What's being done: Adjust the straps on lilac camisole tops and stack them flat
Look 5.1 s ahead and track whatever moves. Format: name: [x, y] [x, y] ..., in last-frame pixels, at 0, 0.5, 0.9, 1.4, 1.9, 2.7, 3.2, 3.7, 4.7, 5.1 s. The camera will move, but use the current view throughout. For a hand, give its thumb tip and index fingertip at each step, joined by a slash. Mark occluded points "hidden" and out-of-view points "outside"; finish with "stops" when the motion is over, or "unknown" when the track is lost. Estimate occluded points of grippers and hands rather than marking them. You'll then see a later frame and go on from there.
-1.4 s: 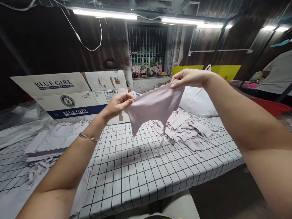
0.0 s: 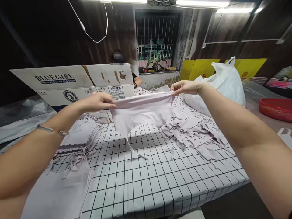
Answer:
lilac camisole top: [143, 111] [146, 150] [146, 175] [149, 174] [146, 175] [149, 176] [148, 182] [147, 181] [140, 177] [146, 183]
left hand: [116, 107]/[114, 109] [115, 169]/[124, 169] [113, 185]/[114, 187] [129, 140]/[125, 138] [126, 122]/[127, 120] [138, 164]/[133, 162] [139, 167]/[138, 169] [139, 168]/[136, 170] outside/[124, 200] [146, 138]/[152, 136]
right hand: [173, 96]/[174, 94] [174, 145]/[173, 147] [174, 194]/[166, 174] [132, 211]/[125, 182] [134, 171]/[130, 165] [138, 144]/[142, 144] [139, 161]/[143, 163] [140, 163]/[144, 164] [162, 196]/[153, 177] [150, 141]/[153, 141]

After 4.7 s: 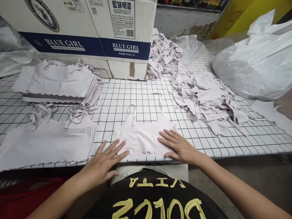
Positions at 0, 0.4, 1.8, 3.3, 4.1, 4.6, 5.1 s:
lilac camisole top: [146, 139] [150, 142] [154, 140] [151, 139] [152, 140] [155, 150] [26, 84]
left hand: [118, 175]/[130, 154] [157, 103]/[165, 101] unknown
right hand: [166, 157]/[159, 141] [160, 107]/[163, 108] [179, 123]/[176, 127] [166, 126]/[167, 128] [182, 137]/[188, 139] [186, 141]/[184, 134] [78, 75]/[72, 72]

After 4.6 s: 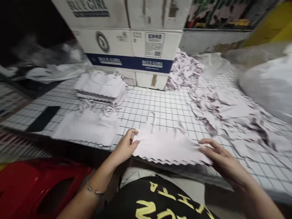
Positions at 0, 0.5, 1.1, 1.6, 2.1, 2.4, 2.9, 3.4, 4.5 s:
lilac camisole top: [168, 146] [80, 83] [79, 127] [78, 124] [83, 123] stops
lilac camisole top: hidden hidden hidden hidden [214, 109] [209, 112] [245, 99] [173, 124] [174, 67]
left hand: [137, 140]/[136, 134] [33, 80]/[37, 70] [61, 128]/[61, 121] [73, 115]/[65, 115] [151, 99]/[148, 93] [199, 101]/[198, 95] [224, 108]/[228, 98] [166, 108]/[164, 104] [138, 56]/[138, 53]
right hand: [199, 147]/[198, 142] [121, 80]/[119, 78] [107, 137]/[107, 137] [98, 148]/[94, 131] [195, 109]/[196, 108] [209, 99]/[211, 102] outside [230, 95]/[239, 102] [231, 39]/[245, 45]

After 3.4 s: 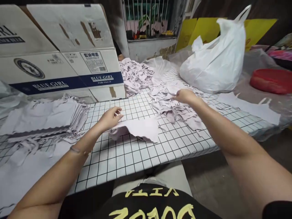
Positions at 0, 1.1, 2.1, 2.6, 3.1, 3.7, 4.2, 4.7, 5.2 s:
lilac camisole top: [138, 129] [117, 80] [134, 153] [136, 153] [130, 157] [129, 158] [132, 157] stops
left hand: [125, 118]/[124, 114] [76, 78]/[75, 75] [110, 134]/[104, 139] [105, 116]/[102, 115] [110, 122]/[111, 120] [109, 125]/[110, 122] [121, 150]/[118, 150] [123, 152]/[120, 151] [123, 151]/[122, 154]
right hand: [169, 90]/[175, 93] [148, 51]/[158, 55] [134, 168]/[127, 152] [124, 182]/[117, 161] [115, 126]/[115, 129] [109, 134]/[114, 134] [120, 133]/[126, 132] [122, 142]/[128, 142] [125, 146]/[127, 147]

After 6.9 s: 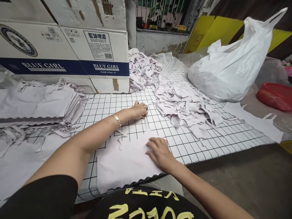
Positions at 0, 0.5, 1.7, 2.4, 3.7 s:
left hand: [144, 117]/[144, 119] [137, 101]/[136, 97] [147, 149]/[143, 145] [150, 147]/[149, 149] [150, 148]/[148, 151]
right hand: [148, 151]/[147, 146] [148, 145]/[147, 140] [156, 134]/[159, 134] [152, 142]/[153, 144] [150, 146]/[152, 149]

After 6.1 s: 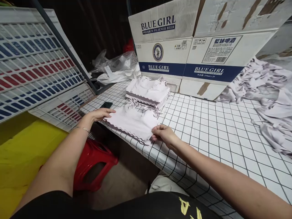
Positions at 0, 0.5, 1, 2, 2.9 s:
lilac camisole top: [131, 122] [245, 140] stops
lilac camisole top: hidden hidden outside [278, 158] outside
right hand: [153, 132]/[154, 131] [140, 151]/[140, 132] outside outside unknown

